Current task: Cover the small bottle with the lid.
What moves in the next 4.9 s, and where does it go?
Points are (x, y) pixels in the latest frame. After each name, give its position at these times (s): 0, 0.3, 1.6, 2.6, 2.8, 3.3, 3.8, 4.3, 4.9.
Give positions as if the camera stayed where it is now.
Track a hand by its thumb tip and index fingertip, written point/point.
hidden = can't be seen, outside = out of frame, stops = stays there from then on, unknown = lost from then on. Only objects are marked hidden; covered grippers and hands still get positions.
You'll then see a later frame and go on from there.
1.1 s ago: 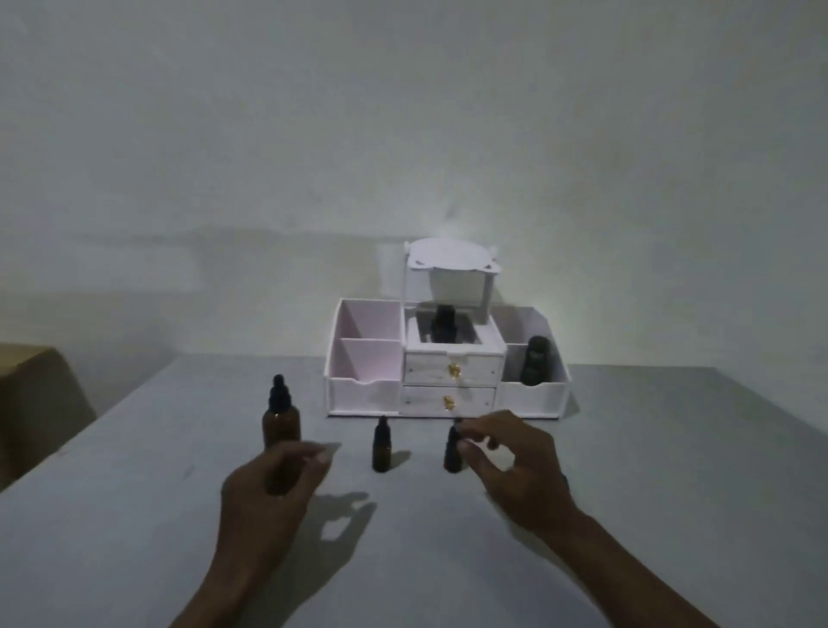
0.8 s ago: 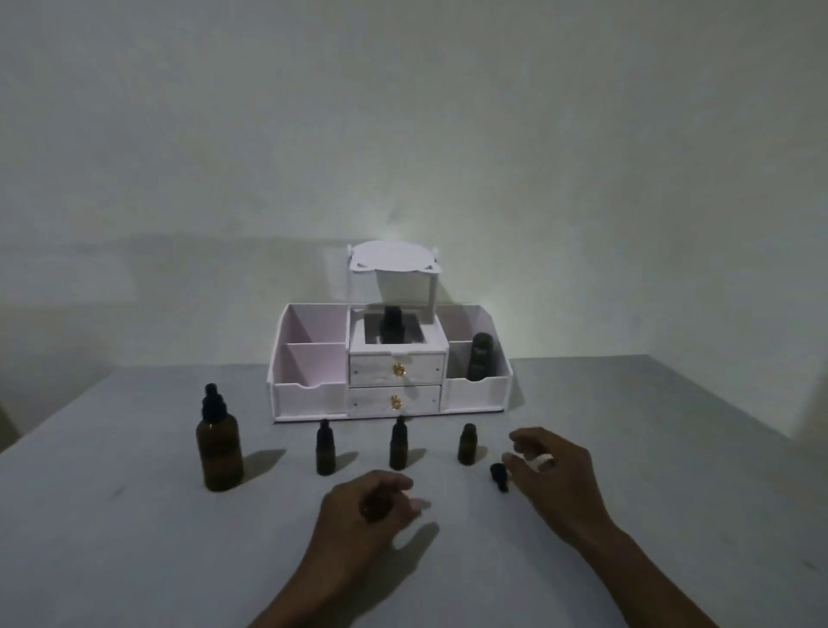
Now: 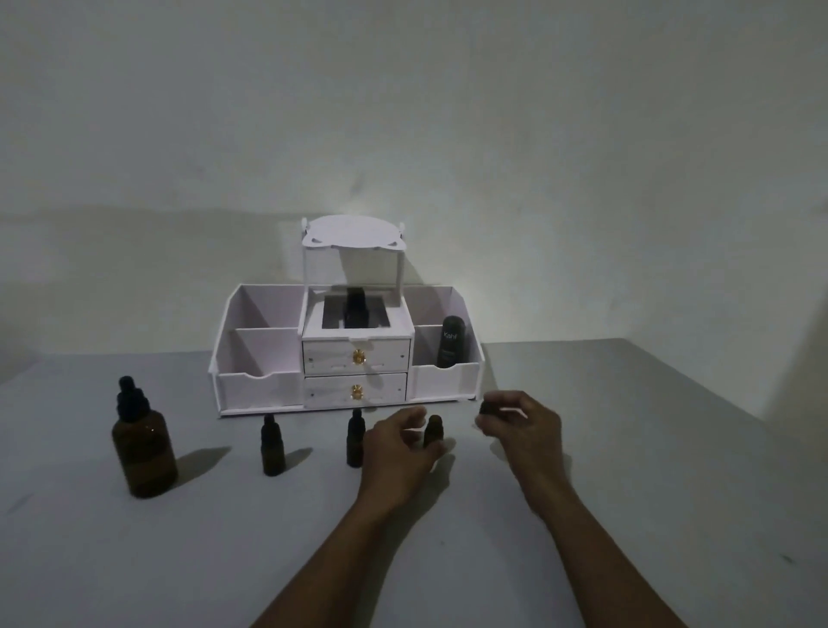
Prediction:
small black dropper cap: (489, 409) (470, 394) (436, 413) stops
left hand: (447, 438)/(422, 405) (447, 439)/(438, 417) (445, 438)/(444, 417) (446, 440)/(443, 418) (446, 440)/(446, 423) stops
right hand: (476, 420)/(483, 402) (455, 399)/(462, 379) (427, 418)/(434, 393) (439, 419)/(429, 390) (433, 419)/(430, 396) (427, 417)/(439, 394) (436, 412)/(436, 390) (427, 414)/(436, 403) (439, 418)/(436, 396)

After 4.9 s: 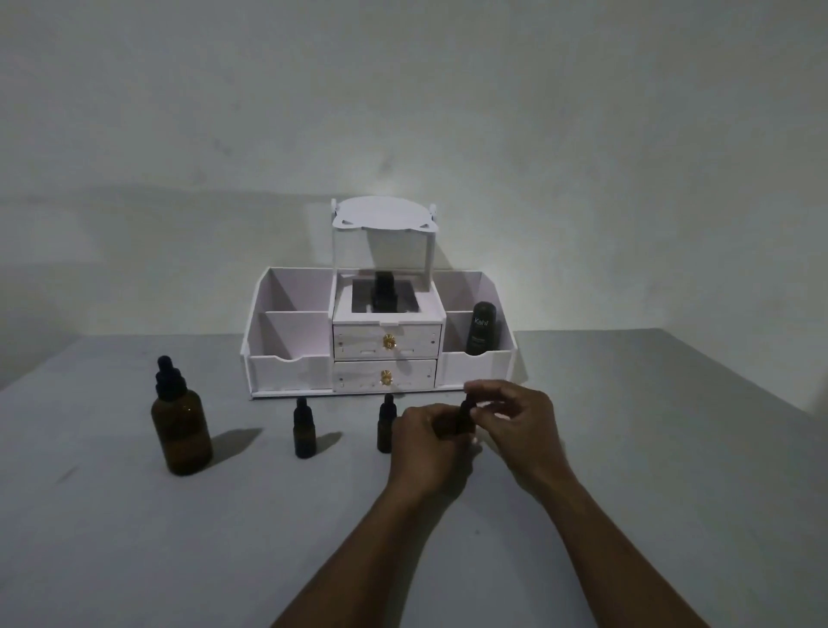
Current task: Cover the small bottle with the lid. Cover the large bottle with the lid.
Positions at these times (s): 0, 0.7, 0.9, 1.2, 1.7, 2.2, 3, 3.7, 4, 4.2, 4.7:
left hand: (479, 427)/(480, 409) (478, 429)/(479, 408) (482, 441)/(455, 392) (416, 467)/(407, 433) (148, 444)/(124, 412) (199, 436)/(179, 404) (199, 433)/(180, 404) (197, 437)/(180, 406) (198, 440)/(178, 409) stops
right hand: (469, 405)/(467, 383) (464, 405)/(467, 388) (461, 404)/(470, 373) (466, 393)/(474, 363) (212, 403)/(207, 362) (153, 379)/(161, 350) (166, 380)/(154, 344) (160, 380)/(163, 343) (147, 387)/(164, 352) (176, 382)/(158, 350) (169, 381)/(162, 353)

